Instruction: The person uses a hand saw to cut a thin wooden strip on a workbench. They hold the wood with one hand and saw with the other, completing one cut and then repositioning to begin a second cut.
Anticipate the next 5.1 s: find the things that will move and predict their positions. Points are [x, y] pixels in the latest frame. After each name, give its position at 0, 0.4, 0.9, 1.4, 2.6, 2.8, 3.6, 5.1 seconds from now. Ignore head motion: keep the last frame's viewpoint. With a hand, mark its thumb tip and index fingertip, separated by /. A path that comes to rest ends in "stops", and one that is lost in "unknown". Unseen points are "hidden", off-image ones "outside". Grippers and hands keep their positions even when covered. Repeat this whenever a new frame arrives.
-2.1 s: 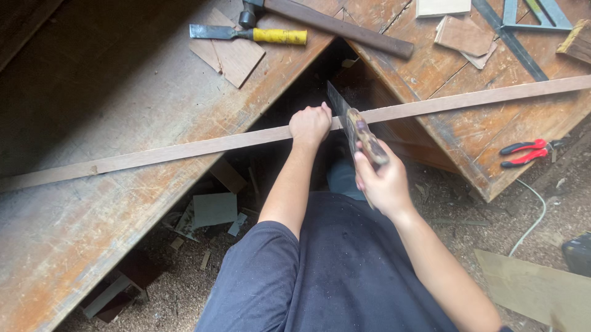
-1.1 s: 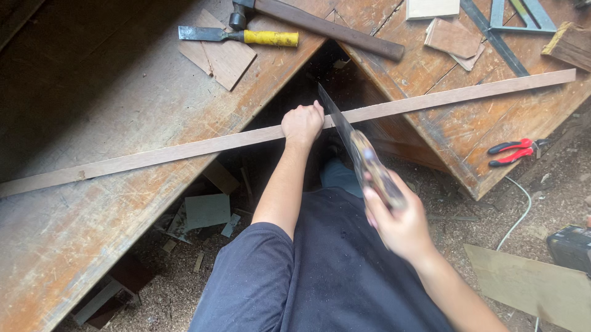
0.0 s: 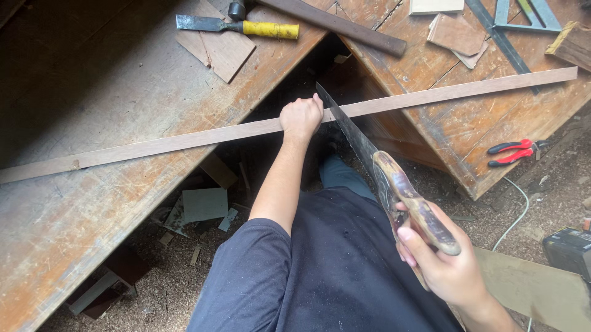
hand saw with wooden handle: [386, 175] [345, 103] [386, 152] [359, 111] [350, 106] [340, 92] [349, 116] [348, 103]
long thin wooden strip: [277, 125] [277, 124] [274, 121] [275, 122] [267, 128] [267, 128] [266, 128] [259, 125]
left hand: [317, 95]/[311, 116] [318, 95]/[311, 114] [315, 92]/[309, 113] [316, 94]/[309, 114] [313, 120]/[309, 116] [311, 125]/[306, 116] [310, 124]/[306, 116] [323, 125]/[305, 116]
right hand: [404, 234]/[399, 211] [343, 121]/[342, 117] [397, 207]/[389, 186] [360, 140]/[357, 134] [348, 131]/[345, 125] [340, 114]/[339, 113] [346, 151]/[345, 140] [350, 124]/[351, 132]

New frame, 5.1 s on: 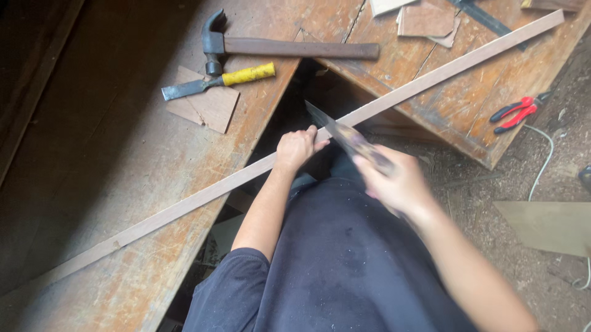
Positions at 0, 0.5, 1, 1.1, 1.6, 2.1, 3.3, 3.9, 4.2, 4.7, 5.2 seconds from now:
hand saw with wooden handle: [348, 138] [345, 140] [370, 163] [373, 156] [357, 157] [367, 155] [341, 120] [370, 151] [411, 157] [441, 162] [357, 133]
right hand: [356, 159]/[358, 163] [351, 163]/[352, 165] [394, 203]/[393, 195] [396, 181]/[392, 188] [367, 185]/[368, 183] [390, 184]/[384, 175] [350, 121]/[364, 146] [394, 183]/[381, 175] [474, 193]/[446, 176] [542, 180]/[481, 176] [361, 141]/[370, 155]

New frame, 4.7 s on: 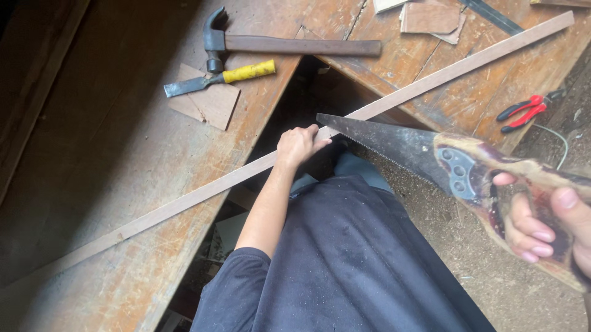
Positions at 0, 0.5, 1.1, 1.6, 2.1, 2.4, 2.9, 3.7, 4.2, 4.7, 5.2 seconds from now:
hand saw with wooden handle: [452, 166] [365, 134] [376, 151] [387, 171] [380, 179] [378, 176] [387, 176] [366, 188] [368, 191] [347, 138] [352, 147]
left hand: [330, 140]/[315, 134] [332, 141]/[316, 135] [329, 139]/[315, 133] [320, 144]/[316, 137] [333, 142]/[319, 145] [326, 139]/[316, 140] [319, 141]/[309, 132] [319, 143]/[309, 134] [317, 139]/[309, 134] [316, 136]/[312, 135] [317, 134]/[312, 133]
right hand: [560, 188]/[494, 181] [369, 142]/[378, 157] [394, 180]/[385, 175] [410, 216]/[401, 202] [399, 227]/[394, 216] [394, 224]/[391, 216] [407, 232]/[403, 221] [379, 238]/[378, 227] [383, 242]/[383, 234] [357, 173]/[357, 170] [369, 194]/[369, 191]

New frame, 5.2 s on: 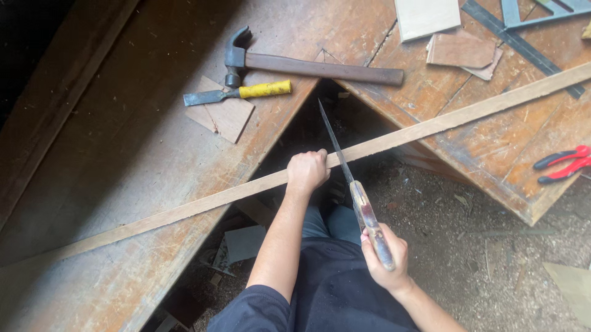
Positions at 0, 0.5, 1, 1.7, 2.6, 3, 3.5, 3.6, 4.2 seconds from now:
hand saw with wooden handle: [354, 184] [348, 171] [360, 199] [360, 198] [369, 219] [350, 175] [367, 216] [361, 213] [360, 203]
right hand: [365, 238]/[366, 234] [355, 210]/[355, 205] [370, 244]/[369, 239] [372, 249]/[372, 245] [384, 279]/[385, 274] [358, 216]/[359, 214] [382, 274]/[383, 267] [373, 261]/[375, 255] [369, 252]/[370, 247]

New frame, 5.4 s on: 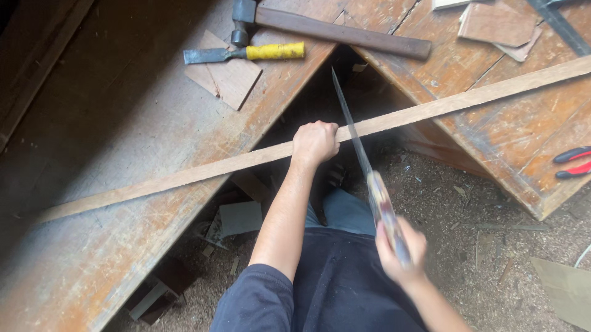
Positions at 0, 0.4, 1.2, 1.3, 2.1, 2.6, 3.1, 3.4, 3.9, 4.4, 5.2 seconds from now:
hand saw with wooden handle: [371, 175] [359, 144] [359, 144] [361, 169] [358, 144] [365, 173] [368, 179] [377, 179] [406, 200] [384, 137] outside
long thin wooden strip: [288, 149] [285, 146] [283, 144] [284, 146] [283, 145] [282, 149] [173, 170] [165, 158] [145, 160] [127, 151] [161, 59]
left hand: [330, 139]/[331, 137] [330, 137]/[330, 135] [329, 140]/[329, 136] [330, 137]/[331, 133] [329, 139]/[329, 135] [325, 138]/[327, 137] [332, 134]/[331, 130] [325, 134]/[322, 130] [325, 136]/[324, 124] [321, 108]/[314, 88] [370, 60]/[366, 50]
right hand: [378, 221]/[378, 217] [365, 198]/[366, 192] [367, 196]/[368, 192] [366, 219]/[369, 213] [363, 192]/[363, 188] [369, 221]/[369, 218] [377, 212]/[379, 209] [393, 235]/[394, 231] [436, 277]/[440, 260] [418, 207]/[421, 190] [470, 31]/[479, 15]

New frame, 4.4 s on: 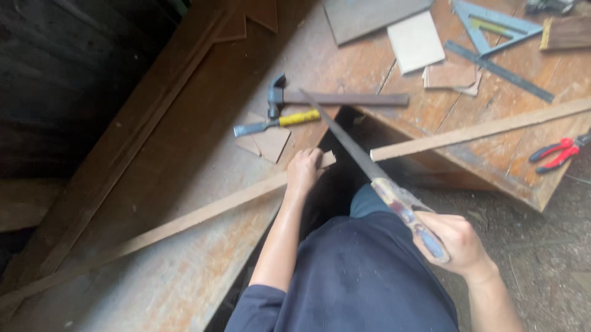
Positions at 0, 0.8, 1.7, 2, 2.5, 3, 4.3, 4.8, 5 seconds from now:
hand saw with wooden handle: [379, 181] [363, 73] [372, 45] [364, 51] [364, 51] [364, 51] [399, 66] [424, 68] [423, 100]
long thin wooden strip: [175, 226] [202, 152] [202, 152] [202, 152] [202, 152] [202, 152] [190, 145] [204, 201] [227, 198]
shorter thin wooden strip: [482, 130] [482, 130] [526, 82] [527, 48] [527, 33] [529, 16] outside stops
left hand: [327, 167]/[319, 154] [357, 128]/[353, 122] [377, 96]/[377, 88] [369, 58]/[365, 47] [361, 42]/[353, 39] [362, 49]/[357, 45] [289, 133]/[288, 113] [310, 148]/[312, 140] [350, 149]/[351, 138]
right hand: [415, 228]/[413, 214] [417, 100]/[419, 90] [436, 72]/[440, 57] [445, 82]/[446, 67] [451, 76]/[447, 65] [428, 82]/[429, 74] [429, 117]/[430, 109] [441, 131]/[447, 129] [450, 165]/[453, 163]

